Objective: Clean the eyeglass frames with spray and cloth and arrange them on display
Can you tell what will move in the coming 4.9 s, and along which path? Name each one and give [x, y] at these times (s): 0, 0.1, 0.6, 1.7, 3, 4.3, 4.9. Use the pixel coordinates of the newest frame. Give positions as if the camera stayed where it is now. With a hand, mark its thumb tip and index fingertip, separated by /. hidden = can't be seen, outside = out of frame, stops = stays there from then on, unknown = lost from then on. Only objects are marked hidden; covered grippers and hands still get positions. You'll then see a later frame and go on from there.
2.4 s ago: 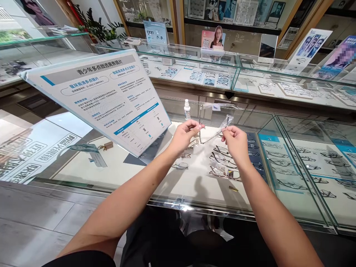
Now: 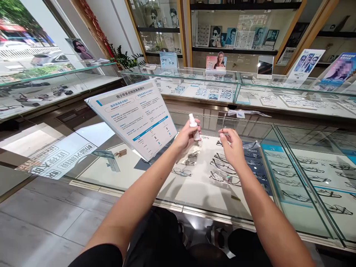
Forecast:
thin metal eyeglasses with plastic sleeves: [225, 128] [222, 128] [209, 131] [218, 130] [221, 130] [224, 129] [224, 129]
small white spray bottle: [194, 128] [193, 135] [195, 140] [204, 145] [181, 127] stops
cream cleaning cloth: [189, 151] [189, 151] [189, 151] [189, 151] [189, 151] [199, 150] [190, 152]
left hand: [199, 124]/[199, 123] [190, 121]/[196, 133] [196, 128]/[201, 143] [210, 141]/[204, 153] [184, 131]/[183, 126] [214, 149]/[216, 151] [199, 141]/[201, 140]
right hand: [221, 134]/[218, 134] [218, 135]/[215, 135] [207, 141]/[203, 144] [218, 133]/[215, 136] [220, 132]/[217, 134] [223, 130]/[220, 133] [223, 130]/[220, 133]

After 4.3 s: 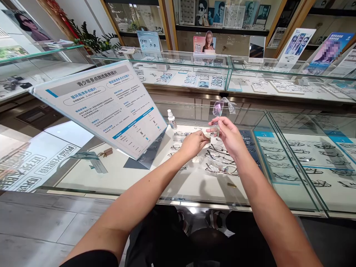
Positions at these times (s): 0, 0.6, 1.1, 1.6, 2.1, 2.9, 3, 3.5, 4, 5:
cream cleaning cloth: [192, 142] [183, 146] [189, 139] [190, 143] [190, 147] [194, 142] [193, 143] [188, 148] [190, 150] [187, 145]
left hand: [208, 141]/[210, 142] [191, 133]/[194, 132] [193, 125]/[193, 130] [188, 136]/[197, 130] [191, 145]/[192, 137] [190, 135]/[196, 130] [188, 135]/[193, 132] [176, 122]/[175, 122] [187, 143]/[182, 136] [188, 134]/[185, 131]

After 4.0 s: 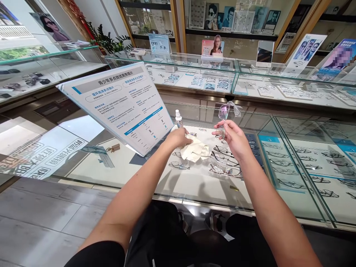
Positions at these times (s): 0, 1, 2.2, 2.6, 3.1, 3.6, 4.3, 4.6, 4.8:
thin metal eyeglasses with plastic sleeves: [223, 121] [223, 121] [212, 130] [212, 130] [212, 133] [210, 134] [210, 135] [208, 137] [207, 137]
cream cleaning cloth: [195, 151] [194, 144] [213, 126] [211, 127] [214, 130] [210, 128] [212, 131] [209, 132] [207, 131]
left hand: [193, 143]/[188, 136] [194, 134]/[191, 131] [207, 127]/[205, 121] [203, 122]/[204, 129] [207, 126]/[206, 128] [198, 118]/[206, 126] [206, 126]/[206, 129] [205, 123]/[205, 129] [201, 119]/[204, 129]
right hand: [222, 123]/[219, 126] [223, 123]/[219, 126] [208, 133]/[205, 137] [207, 133]/[204, 138] [205, 136]/[201, 141] [208, 133]/[204, 139] [205, 137]/[201, 142] [200, 139]/[196, 145] [201, 138]/[198, 144]

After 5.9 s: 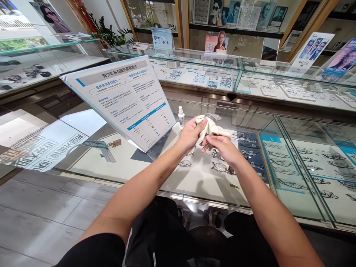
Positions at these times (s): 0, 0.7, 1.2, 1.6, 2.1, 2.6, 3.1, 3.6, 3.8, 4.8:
thin metal eyeglasses with plastic sleeves: [211, 135] [230, 118] [222, 122] [221, 123] [222, 123] [222, 124] [222, 124] [230, 121] [240, 116] [196, 136]
cream cleaning cloth: [210, 128] [218, 136] [217, 138] [215, 138] [216, 140] [217, 141] [211, 144] [216, 133] [211, 122] [201, 135]
left hand: [209, 119]/[208, 126] [215, 127]/[216, 138] [220, 131]/[213, 141] [221, 134]/[222, 134] [223, 144]/[225, 129] [218, 131]/[217, 138] [220, 131]/[215, 134] [213, 126]/[213, 134] [203, 114]/[206, 122] [205, 130]/[200, 136]
right hand: [204, 136]/[202, 146] [230, 121]/[222, 125] [220, 124]/[213, 127] [218, 127]/[213, 131] [220, 125]/[217, 128] [219, 126]/[218, 129] [216, 127]/[216, 130] [228, 122]/[228, 124] [239, 118]/[238, 121] [205, 143]/[199, 144]

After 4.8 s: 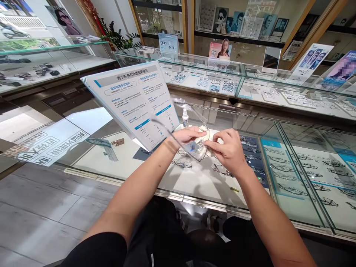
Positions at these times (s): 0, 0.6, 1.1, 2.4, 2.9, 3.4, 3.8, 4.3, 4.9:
thin metal eyeglasses with plastic sleeves: [200, 137] [210, 143] [210, 144] [216, 145] [216, 146] [218, 144] [226, 130] [219, 133] [217, 132]
cream cleaning cloth: [205, 136] [208, 135] [209, 135] [209, 139] [208, 140] [210, 135] [218, 140] [223, 148] [222, 150]
left hand: [209, 132]/[204, 137] [213, 129]/[205, 135] [211, 127]/[208, 133] [216, 140]/[213, 139] [215, 130]/[208, 140] [213, 126]/[210, 134] [217, 135]/[215, 140] [225, 140]/[218, 144] [225, 155]/[221, 148]
right hand: [208, 144]/[203, 145] [213, 139]/[214, 142] [215, 141]/[213, 143] [219, 138]/[220, 141] [217, 140]/[217, 144] [221, 137]/[220, 141] [232, 128]/[228, 130] [221, 132]/[218, 133] [221, 132]/[218, 134]

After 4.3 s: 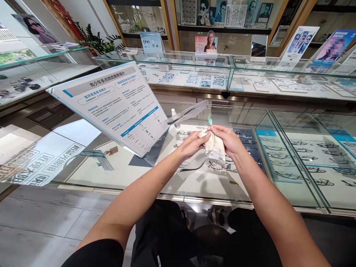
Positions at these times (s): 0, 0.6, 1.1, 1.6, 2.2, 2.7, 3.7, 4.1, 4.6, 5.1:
thin metal eyeglasses with plastic sleeves: [209, 130] [207, 129] [209, 126] [212, 125] [220, 120] [228, 115] [219, 119] [214, 120] [208, 121] [210, 120]
cream cleaning cloth: [214, 145] [214, 147] [208, 148] [205, 145] [192, 117] [193, 126] [200, 129] [201, 131] [196, 132] [201, 132]
left hand: [214, 137]/[210, 141] [216, 151]/[213, 144] [217, 136]/[207, 144] [214, 132]/[207, 137] [187, 113]/[191, 120] [196, 126]/[192, 131] [209, 133]/[209, 119] [209, 132]/[209, 124] [193, 120]/[195, 112] [205, 130]/[208, 123]
right hand: [210, 128]/[208, 129] [209, 128]/[209, 131] [209, 129]/[209, 130] [211, 124]/[213, 128] [222, 119]/[222, 121] [230, 115]/[230, 117] [225, 116]/[226, 118] [216, 121]/[216, 125] [212, 125]/[212, 130] [211, 126]/[211, 130]

